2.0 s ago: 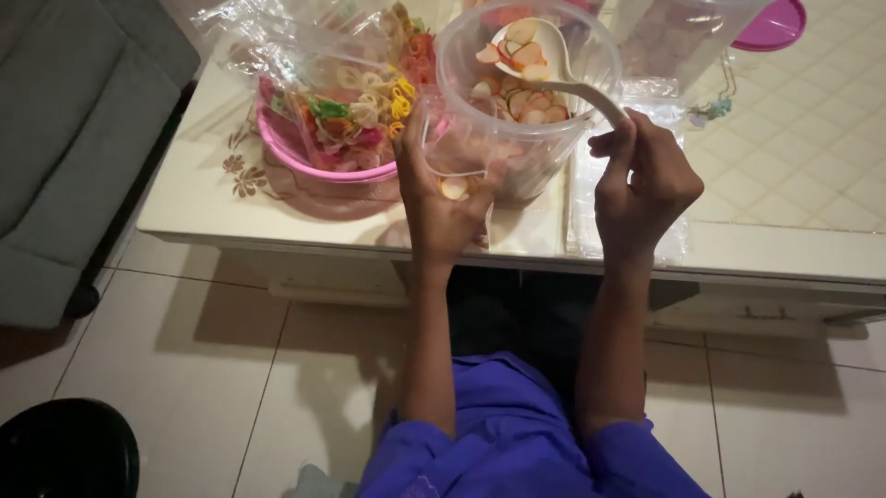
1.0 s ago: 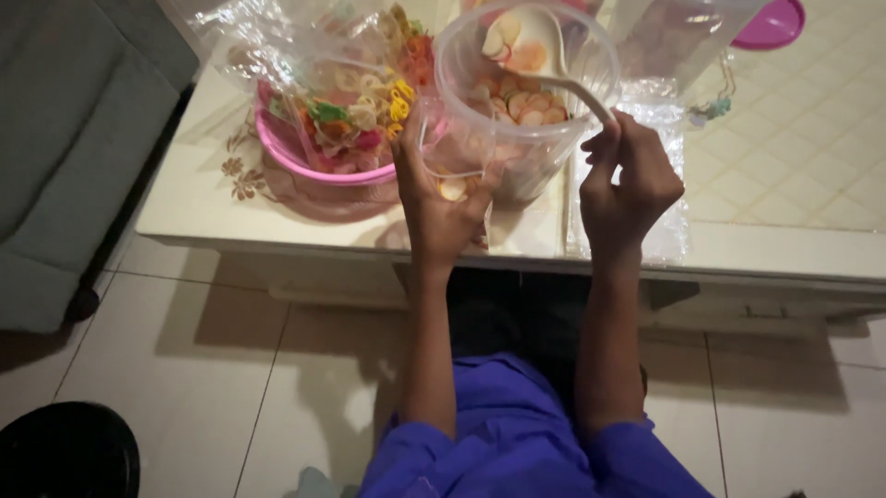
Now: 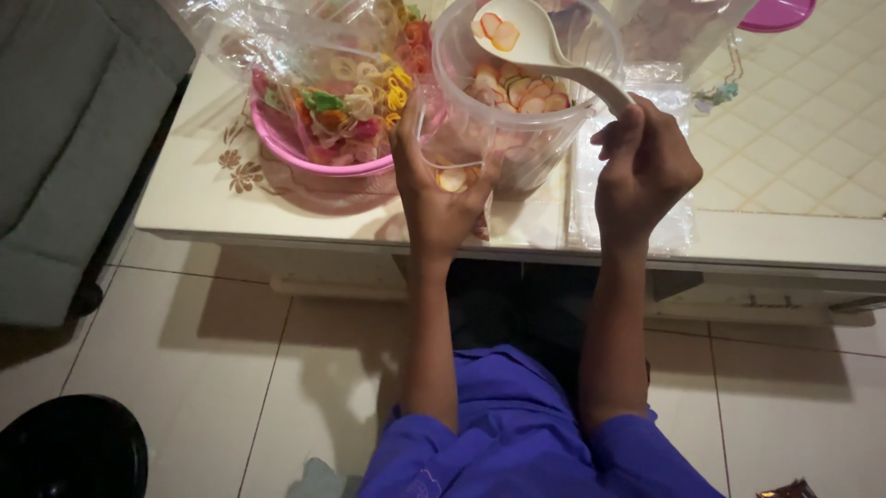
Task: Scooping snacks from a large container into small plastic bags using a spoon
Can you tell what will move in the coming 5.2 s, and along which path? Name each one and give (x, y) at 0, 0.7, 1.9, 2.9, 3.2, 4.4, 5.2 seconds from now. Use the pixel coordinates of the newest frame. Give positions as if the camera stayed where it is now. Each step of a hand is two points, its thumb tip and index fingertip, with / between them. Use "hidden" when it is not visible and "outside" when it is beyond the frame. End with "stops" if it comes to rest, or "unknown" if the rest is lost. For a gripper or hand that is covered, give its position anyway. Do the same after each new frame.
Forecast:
white plastic ladle spoon: (547, 58) (589, 47) (578, 52) (535, 76) (551, 71) (556, 52) (558, 49)
small clear bag of round crackers: (453, 158) (463, 156) (462, 154) (461, 156) (470, 153) (461, 155) (461, 152)
left hand: (497, 153)/(415, 94) (518, 152)/(419, 94) (508, 145)/(417, 92) (514, 157)/(416, 96) (505, 146)/(427, 98) stops
right hand: (638, 107)/(617, 103) (676, 163)/(677, 142) (709, 123)/(679, 116) (663, 80)/(631, 81) (599, 64)/(579, 78) (661, 95)/(638, 90) (648, 99)/(626, 91)

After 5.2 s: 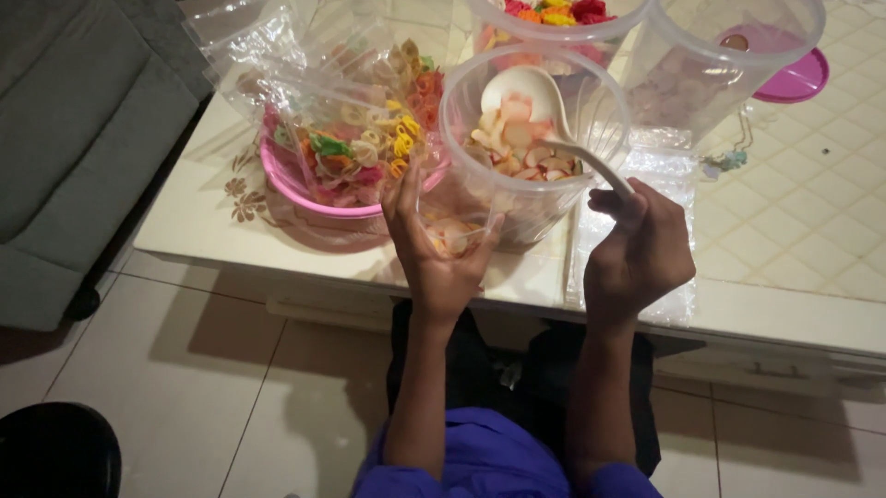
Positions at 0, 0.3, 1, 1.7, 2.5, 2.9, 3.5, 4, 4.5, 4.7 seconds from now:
white plastic ladle spoon: (556, 136) (555, 136) (554, 147) (571, 139) (590, 133) (526, 160) (565, 129) (548, 151) (550, 135) (550, 133)
right hand: (644, 197)/(623, 182) (648, 198)/(628, 184) (645, 215)/(627, 199) (683, 213)/(660, 201) (691, 267)/(685, 240) (635, 169)/(608, 173) (694, 176)/(668, 164) (667, 157)/(641, 163) (631, 187)/(630, 188) (640, 205)/(643, 200)

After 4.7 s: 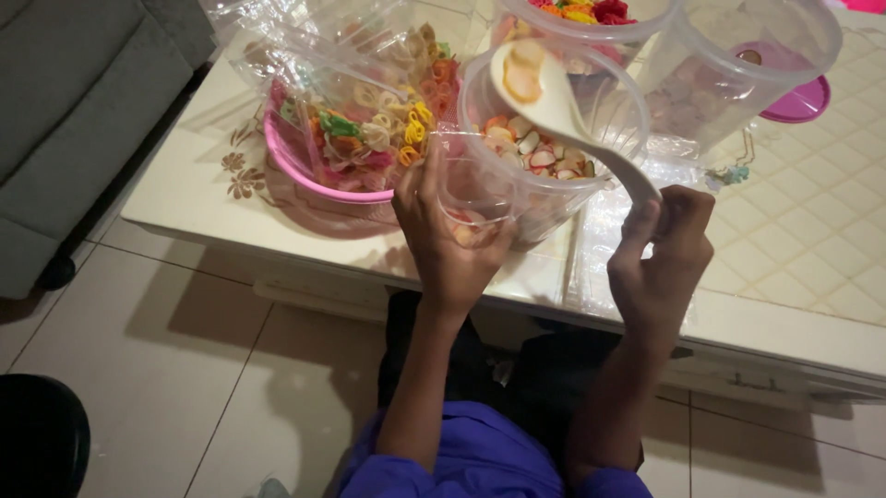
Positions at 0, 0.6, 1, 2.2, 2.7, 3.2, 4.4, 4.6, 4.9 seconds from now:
white plastic ladle spoon: (570, 127) (576, 140) (577, 135) (563, 151) (568, 137) (566, 143) (587, 134) stops
right hand: (656, 206)/(659, 202) (663, 206)/(656, 185) (660, 207)/(654, 183) (688, 249)/(668, 228) (663, 172)/(603, 152) (676, 174)/(660, 158) (686, 181)/(673, 164) (671, 202)/(659, 174) (673, 188)/(665, 169)

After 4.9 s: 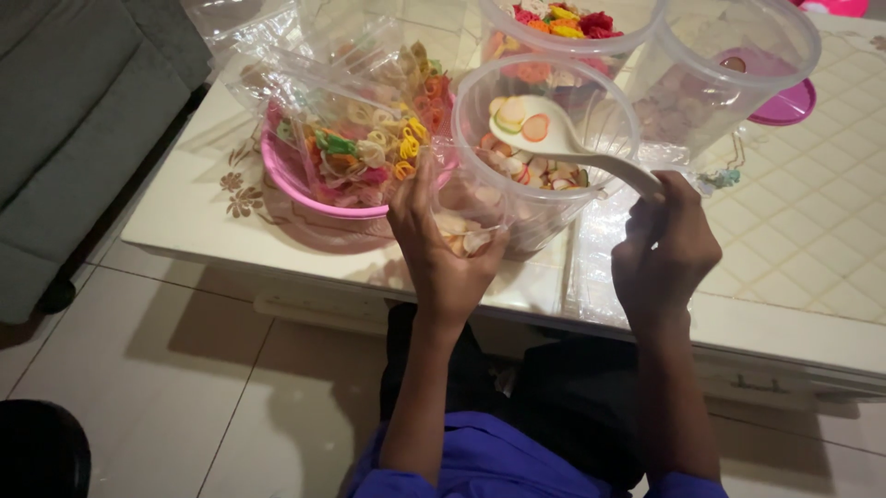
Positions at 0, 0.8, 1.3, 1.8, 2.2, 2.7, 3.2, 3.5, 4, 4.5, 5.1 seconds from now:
white plastic ladle spoon: (570, 147) (575, 150) (551, 157) (597, 131) (598, 119) (566, 162) (587, 141) (596, 137) (549, 159) (578, 139) (617, 104)
right hand: (663, 198)/(654, 180) (666, 197)/(647, 172) (651, 170)/(637, 160) (729, 218)/(735, 166) (703, 175)/(656, 163) (672, 164)/(657, 151) (710, 157)/(694, 159) (768, 174)/(741, 173) (639, 165)/(603, 171) (717, 135)/(700, 146) (728, 147)/(702, 159)

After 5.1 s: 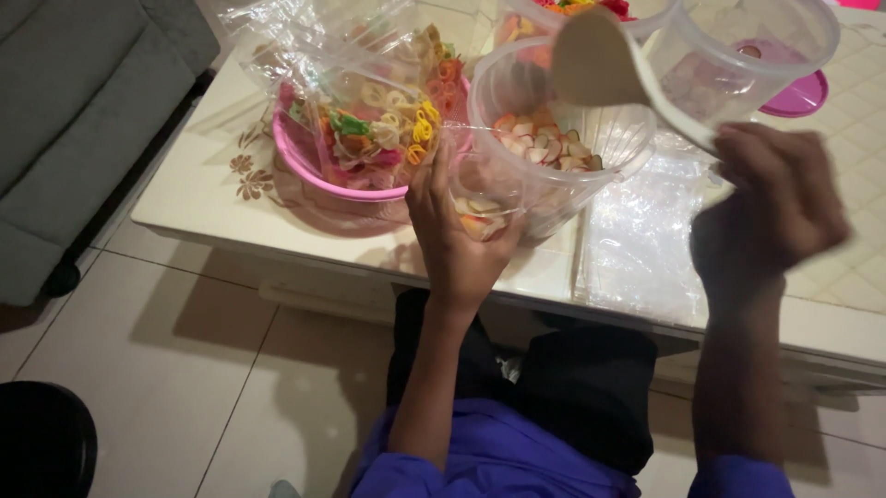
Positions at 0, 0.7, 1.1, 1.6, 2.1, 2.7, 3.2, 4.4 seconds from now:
white plastic ladle spoon: (637, 83) (590, 133) (578, 152) (598, 124) (616, 117) (647, 111) (624, 120) hidden
small clear bag of round crackers: (486, 199) (484, 202) (487, 203) (483, 201) (484, 202) (482, 202) (482, 202) (547, 226)
left hand: (525, 209)/(442, 151) (517, 210)/(443, 146) (524, 205)/(444, 148) (517, 212)/(443, 145) (520, 205)/(445, 141) (516, 210)/(440, 143) (521, 203)/(439, 140) (544, 268)/(540, 241)
right hand: (749, 126)/(721, 139) (714, 126)/(700, 130) (666, 131)/(647, 127) (726, 107)/(708, 115) (756, 110)/(728, 120) (803, 111)/(788, 114) (804, 174)/(760, 158) (545, 293)/(564, 252)

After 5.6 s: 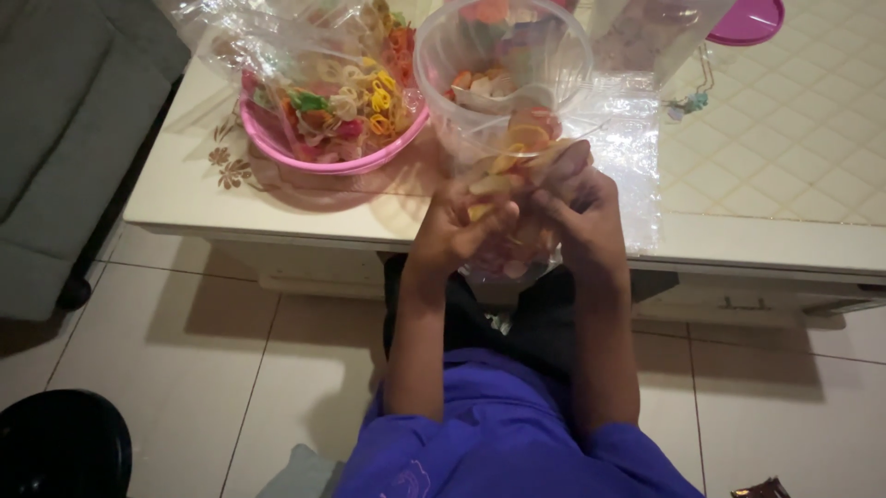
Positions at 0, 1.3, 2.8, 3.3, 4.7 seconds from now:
small clear bag of round crackers: (516, 191) (506, 148) (530, 175) (512, 186) (509, 224)
left hand: (519, 208)/(519, 166) (531, 234)/(516, 210) (522, 216)/(518, 170) (523, 213)/(514, 166) (523, 216)/(537, 193)
right hand: (530, 193)/(544, 197) (512, 209)/(541, 221) (542, 224)/(533, 223) (536, 217)/(540, 214) (520, 209)/(533, 200)

